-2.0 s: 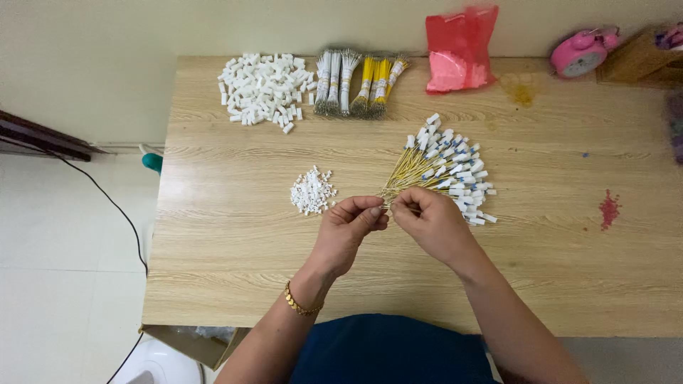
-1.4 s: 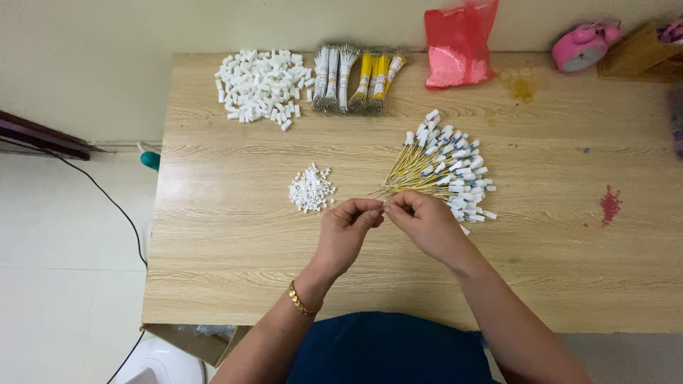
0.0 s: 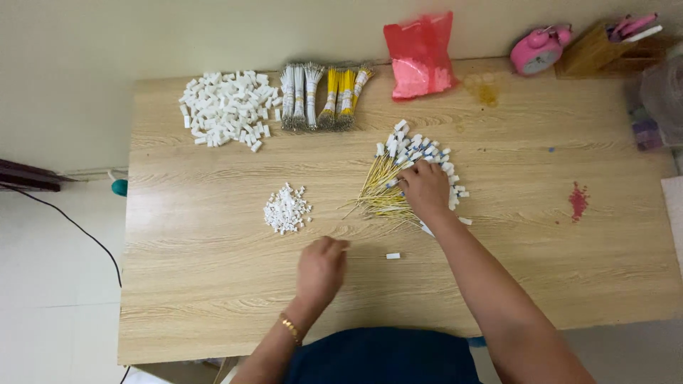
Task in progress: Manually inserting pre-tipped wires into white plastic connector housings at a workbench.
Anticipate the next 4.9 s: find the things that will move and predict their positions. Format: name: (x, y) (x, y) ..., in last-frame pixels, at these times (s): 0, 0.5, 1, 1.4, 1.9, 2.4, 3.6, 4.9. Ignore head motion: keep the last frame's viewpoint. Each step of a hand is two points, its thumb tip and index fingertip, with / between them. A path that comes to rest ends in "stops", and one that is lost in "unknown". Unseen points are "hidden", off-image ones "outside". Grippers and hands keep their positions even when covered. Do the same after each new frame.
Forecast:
yellow wire with white sleeve: hidden (400, 182) (377, 183) (371, 214) (370, 222) (356, 215) (362, 230) (381, 228)
pile of yellow wires with white sleeves: (408, 178) (407, 164) (391, 161) stops
left hand: (343, 253)/(347, 246) (405, 245)/(403, 209) (380, 226)/(378, 215) (354, 223)/(352, 217) (346, 226)/(347, 224) (337, 223)/(344, 215) (309, 225)/(305, 218) (337, 231)/(348, 221)
right hand: (401, 181)/(401, 177) (409, 185)/(411, 179) (392, 188)/(392, 184) (383, 219)/(381, 209) (364, 225)/(360, 213) (360, 218)/(361, 217) (363, 233)/(366, 235) (358, 231)/(364, 235)

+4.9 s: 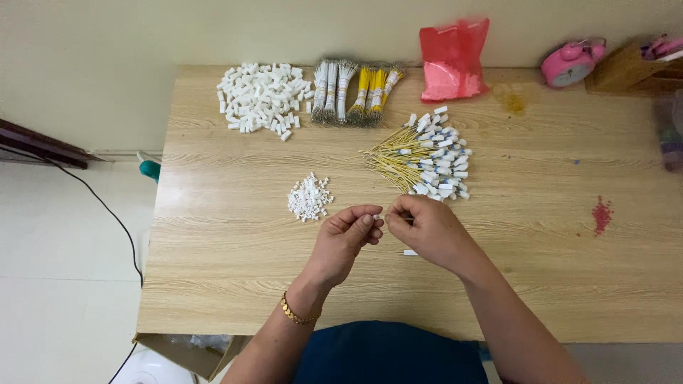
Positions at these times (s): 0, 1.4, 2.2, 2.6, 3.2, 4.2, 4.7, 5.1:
yellow wire with white sleeve: (411, 219) (408, 220) (407, 221) (409, 220) (383, 225) (381, 250) stops
yellow wire with white sleeve: hidden hidden hidden hidden hidden (398, 150) (411, 196) (409, 209)
small white connector housing: (377, 217) (380, 220) (378, 218) (381, 220) (368, 225) (354, 240) (347, 247) (347, 247)
left hand: (367, 219)/(378, 211) (371, 219)/(381, 214) (368, 219)/(377, 213) (373, 221)/(380, 216) (365, 235)/(367, 233) (364, 193)/(358, 174) (385, 200)/(386, 198) (380, 214)/(383, 214)
right hand: (389, 219)/(393, 224) (389, 223)/(399, 224) (386, 222)/(392, 224) (388, 220)/(391, 222) (381, 228)/(389, 231) (415, 156)/(417, 147) (437, 205)/(441, 194) (407, 219)/(408, 200)

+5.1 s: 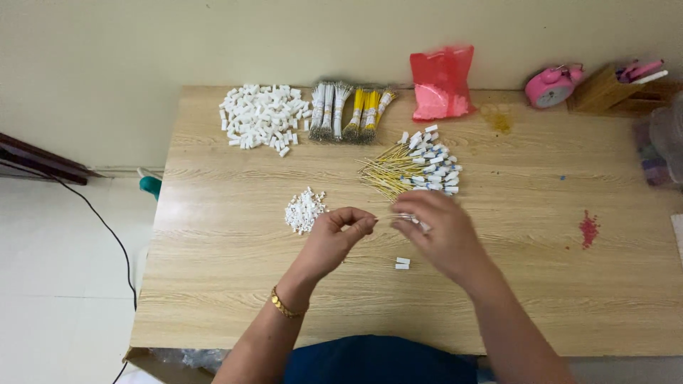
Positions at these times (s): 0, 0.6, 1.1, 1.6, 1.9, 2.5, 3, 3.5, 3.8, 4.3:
yellow wire with white sleeve: (397, 218) (387, 221) (385, 222) (385, 242) (383, 236) (395, 226) (390, 229) (392, 230) stops
left hand: (370, 223)/(374, 223) (363, 224)/(368, 218) (363, 225)/(368, 224) (359, 242)/(362, 246) (329, 228)/(327, 223) (332, 214)/(329, 213) (361, 233)/(364, 225) (360, 234)/(364, 226) stops
right hand: (394, 226)/(395, 208) (382, 221)/(384, 223) (378, 223)/(379, 225) (370, 243)/(372, 242) (377, 237)/(381, 241) (381, 226)/(383, 232) (377, 230)/(379, 235) (377, 229)/(380, 237) (378, 232)/(382, 237) (377, 235)/(382, 237)

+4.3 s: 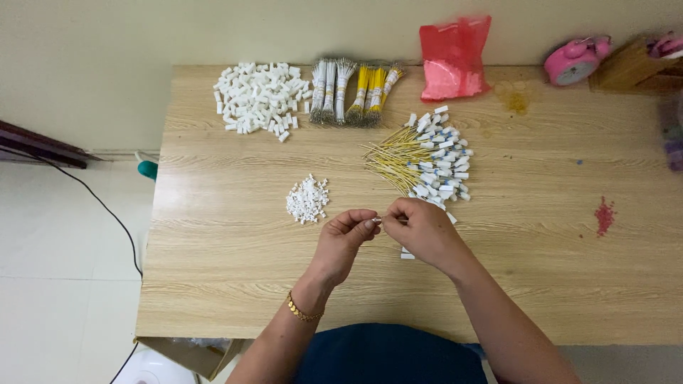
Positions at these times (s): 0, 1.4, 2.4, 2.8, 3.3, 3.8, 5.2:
yellow wire with white sleeve: (403, 220) (372, 242) (373, 249) stops
yellow wire with white sleeve: hidden (402, 162) (407, 203) (408, 216) (391, 210) (396, 222) (399, 212)
left hand: (369, 224)/(374, 216) (347, 239)/(346, 233) (377, 214)/(375, 213) (383, 218)/(381, 216) (380, 214)/(385, 214) (372, 222)/(374, 225) (363, 210)/(363, 205)
right hand: (385, 222)/(391, 224) (409, 164)/(412, 160) (438, 206)/(440, 195) (394, 223)/(396, 208) (389, 213)/(389, 212) (385, 223)/(388, 225) (391, 212)/(393, 219)

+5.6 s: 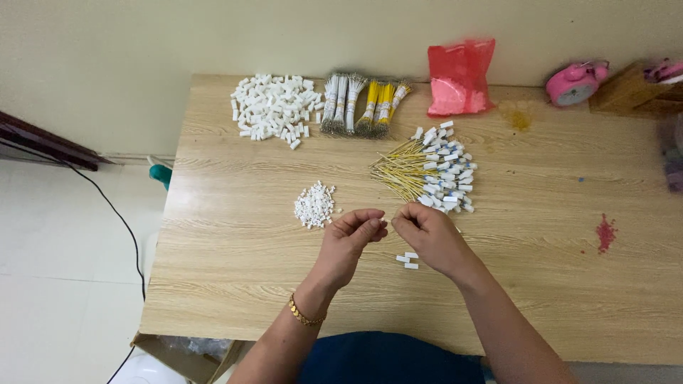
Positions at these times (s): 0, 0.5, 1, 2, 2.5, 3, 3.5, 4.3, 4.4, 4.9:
yellow wire with white sleeve: (407, 222) (410, 220) (407, 220) (410, 223) (411, 222) (410, 222) (411, 224) (411, 225) (411, 225) (401, 238)
left hand: (375, 222)/(381, 216) (377, 220)/(384, 220) (376, 220)/(383, 221) (373, 220)/(383, 217) (377, 222)/(385, 224) (376, 221)/(384, 225) (374, 221)/(384, 217) (376, 222)/(385, 218) (377, 224)/(385, 220) (378, 237)/(385, 235)
right hand: (395, 222)/(397, 230) (396, 221)/(397, 225) (396, 221)/(400, 225) (397, 223)/(402, 229) (396, 222)/(400, 229) (395, 222)/(397, 227) (396, 223)/(399, 230) (395, 223)/(398, 228) (394, 223)/(396, 229) (386, 237)/(388, 240)

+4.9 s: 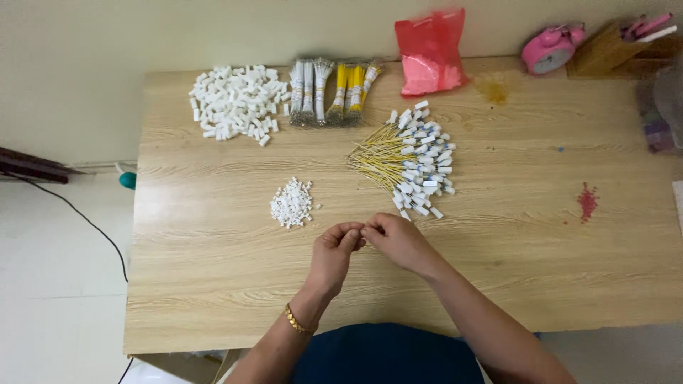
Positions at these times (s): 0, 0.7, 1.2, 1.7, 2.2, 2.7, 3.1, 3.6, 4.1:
yellow wire with white sleeve: (379, 229) (373, 236) (370, 245) stops
yellow wire with white sleeve: hidden (393, 169) (385, 192) (388, 203) (373, 215) (379, 215) (377, 214) (379, 222) (387, 221)
left hand: (356, 230)/(363, 227) (342, 239)/(342, 236) (382, 207)/(374, 178) (347, 218)/(350, 218) (355, 222)/(358, 218) (354, 220)/(359, 218) (355, 218)/(362, 214) (358, 227)/(364, 231) (305, 189)/(302, 185)
right hand: (363, 230)/(366, 232) (406, 175)/(407, 169) (404, 200)/(407, 183) (423, 205)/(425, 190) (368, 221)/(368, 213) (365, 221)/(367, 216) (370, 215)/(371, 214) (370, 226)/(373, 229) (376, 223)/(377, 229)

